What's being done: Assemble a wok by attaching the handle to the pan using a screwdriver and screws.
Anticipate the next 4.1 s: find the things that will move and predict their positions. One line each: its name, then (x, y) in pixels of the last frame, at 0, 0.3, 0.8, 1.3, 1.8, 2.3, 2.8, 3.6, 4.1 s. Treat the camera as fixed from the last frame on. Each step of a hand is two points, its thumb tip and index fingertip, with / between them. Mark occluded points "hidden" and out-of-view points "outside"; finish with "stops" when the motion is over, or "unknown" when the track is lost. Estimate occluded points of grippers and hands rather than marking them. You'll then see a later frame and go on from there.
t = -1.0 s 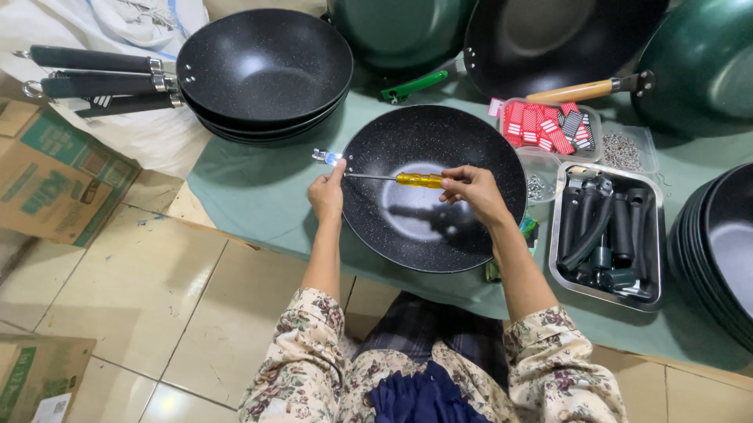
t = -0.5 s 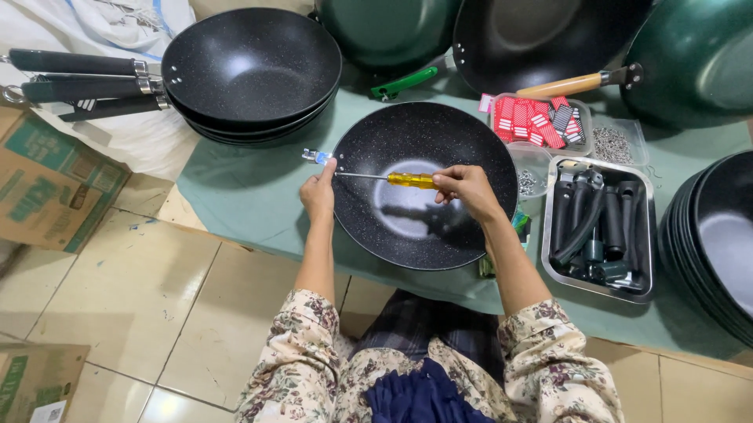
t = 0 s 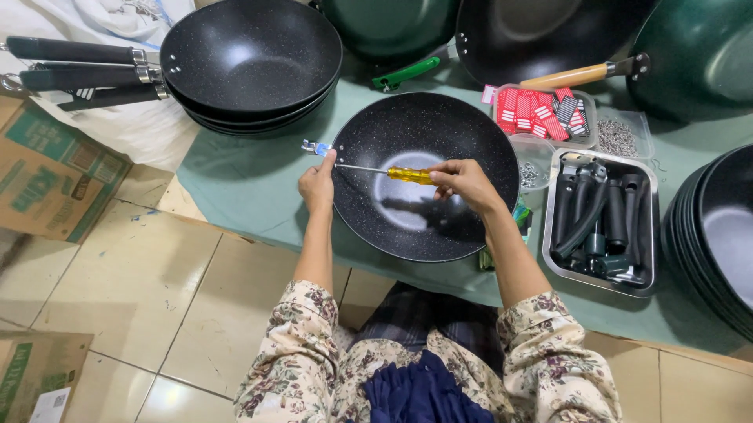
yellow-handled screwdriver: (394, 173) (394, 171) (394, 174) (393, 171) (394, 171) (396, 172) (398, 176) (509, 203) (553, 295)
left hand: (335, 156)/(332, 175) (333, 157)/(331, 175) (334, 157)/(331, 176) (334, 157)/(332, 176) (333, 157)/(332, 175) (335, 155)/(329, 169) (353, 173)/(359, 166) (505, 195)/(521, 181) (559, 290)/(575, 278)
right hand: (429, 178)/(430, 172) (431, 180)/(432, 170) (430, 178)/(430, 174) (432, 179)/(428, 162) (433, 177)/(429, 162) (429, 178)/(430, 166) (430, 182)/(432, 171) (536, 245)/(538, 229) (551, 321)/(565, 317)

